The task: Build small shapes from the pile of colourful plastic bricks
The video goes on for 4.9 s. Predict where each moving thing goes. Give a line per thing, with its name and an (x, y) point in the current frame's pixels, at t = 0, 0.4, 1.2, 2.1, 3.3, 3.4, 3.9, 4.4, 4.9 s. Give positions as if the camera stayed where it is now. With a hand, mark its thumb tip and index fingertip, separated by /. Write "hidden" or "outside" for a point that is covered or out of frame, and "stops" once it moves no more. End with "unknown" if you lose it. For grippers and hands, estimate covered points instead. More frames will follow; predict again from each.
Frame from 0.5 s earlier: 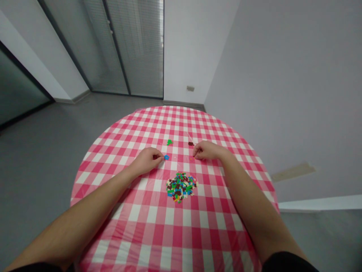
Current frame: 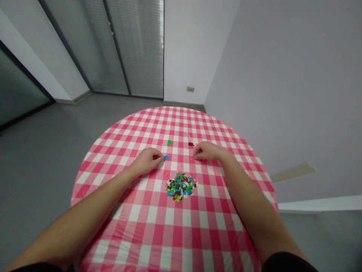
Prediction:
small orange brick: (193, 157) (194, 158) (191, 159) (184, 154) (181, 150) stops
left hand: (163, 158)/(163, 161) (163, 158)/(163, 161) (163, 158)/(163, 161) (163, 158)/(163, 161) (162, 158)/(163, 161) (163, 158)/(164, 161) (164, 161)/(165, 164) (168, 178)/(171, 183) (168, 176)/(170, 183)
right hand: (198, 158)/(196, 159) (198, 159)/(196, 161) (196, 160)/(193, 161) (185, 153)/(185, 155) (182, 151)/(180, 151) (182, 150)/(180, 150) (181, 151)/(180, 151) (180, 172)/(173, 173) (180, 175)/(176, 177)

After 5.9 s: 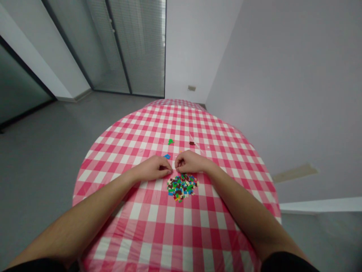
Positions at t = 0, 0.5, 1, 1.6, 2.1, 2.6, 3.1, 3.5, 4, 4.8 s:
small white brick: (173, 170) (173, 160) (174, 161) (160, 148) (160, 149) hidden hidden hidden hidden hidden
small green brick: hidden hidden hidden (180, 170) (180, 171) (178, 163) (176, 156) (173, 148) (173, 146) (170, 142)
left hand: (169, 171)/(172, 176) (171, 161)/(173, 163) (172, 163)/(174, 163) (160, 148)/(160, 148) (158, 149)/(159, 147) (159, 149)/(160, 150) (160, 152)/(163, 152) (162, 154)/(167, 153) (162, 154)/(167, 152) (163, 153)/(170, 151)
right hand: (181, 170)/(177, 171) (174, 162)/(182, 154) (174, 165)/(181, 158) (183, 170)/(183, 169) (182, 170)/(181, 171) (180, 170)/(178, 172) (178, 157)/(176, 158) (175, 150)/(173, 151) (178, 152)/(172, 146) (178, 154)/(170, 139)

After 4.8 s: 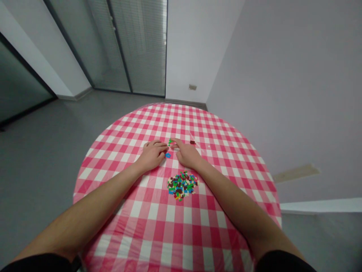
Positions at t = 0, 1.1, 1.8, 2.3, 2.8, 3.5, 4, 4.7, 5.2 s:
small cream brick: hidden hidden hidden (172, 153) (172, 152) (168, 149) (168, 145) stops
left hand: (164, 152)/(170, 150) (163, 153)/(168, 154) (164, 154)/(167, 155) (164, 154)/(167, 155) (163, 153)/(167, 155) (164, 152)/(169, 152) (164, 151)/(169, 148) (165, 150)/(171, 142) (165, 149)/(170, 145)
right hand: (178, 152)/(171, 138) (180, 154)/(173, 150) (183, 170)/(179, 172) (173, 153)/(172, 155) (177, 154)/(171, 152) (176, 154)/(168, 150) (177, 152)/(173, 152) (191, 172)/(188, 172) (187, 178)/(184, 176)

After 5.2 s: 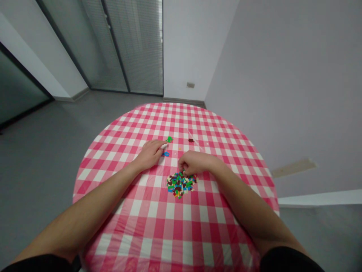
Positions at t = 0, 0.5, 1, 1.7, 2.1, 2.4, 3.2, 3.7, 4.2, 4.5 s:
small brown brick: hidden (182, 175) (199, 135) (197, 139) (194, 140) stops
small brown brick: hidden hidden hidden hidden hidden hidden hidden hidden (181, 168) (190, 141)
right hand: (186, 175)/(183, 174) (187, 175)/(186, 176) (200, 137)/(199, 137) (200, 143)/(196, 139) (198, 141)/(194, 136) (197, 142)/(193, 136) (185, 168)/(182, 171) (185, 168)/(183, 171) (186, 167)/(184, 169) (193, 146)/(190, 145)

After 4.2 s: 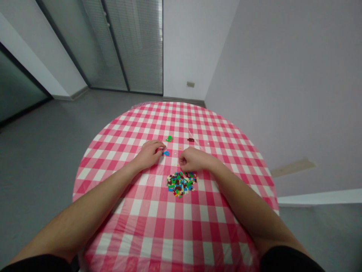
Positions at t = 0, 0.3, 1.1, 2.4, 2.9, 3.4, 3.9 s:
small brown brick: (182, 167) (190, 140) (195, 141) stops
small red brick: hidden hidden hidden (178, 164) (183, 157) (182, 152) (183, 151)
right hand: (186, 166)/(184, 169) (194, 145)/(190, 144) (199, 143)/(195, 141) (181, 163)/(179, 165) (185, 157)/(183, 159) (185, 152)/(181, 154) (185, 151)/(182, 152)

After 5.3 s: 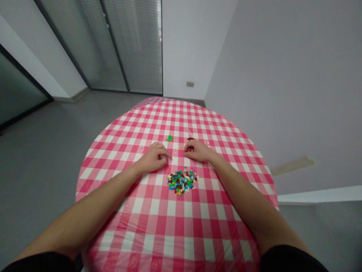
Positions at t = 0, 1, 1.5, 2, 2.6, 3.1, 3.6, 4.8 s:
small white brick: hidden (178, 162) (168, 149) (161, 144) (166, 141) stops
small dark green brick: hidden hidden hidden hidden hidden (190, 172) (190, 173) (183, 161)
left hand: (166, 158)/(171, 159) (177, 163)/(178, 161) (168, 149)/(167, 151) (158, 145)/(159, 146) (160, 150)/(166, 143) (162, 150)/(169, 145) (162, 149)/(168, 143) (177, 161)/(179, 160)
right hand: (186, 154)/(185, 154) (179, 162)/(178, 164) (182, 155)/(181, 158) (184, 153)/(182, 156) (183, 155)/(183, 158) (191, 170)/(187, 171) (194, 174)/(190, 176) (184, 164)/(185, 162)

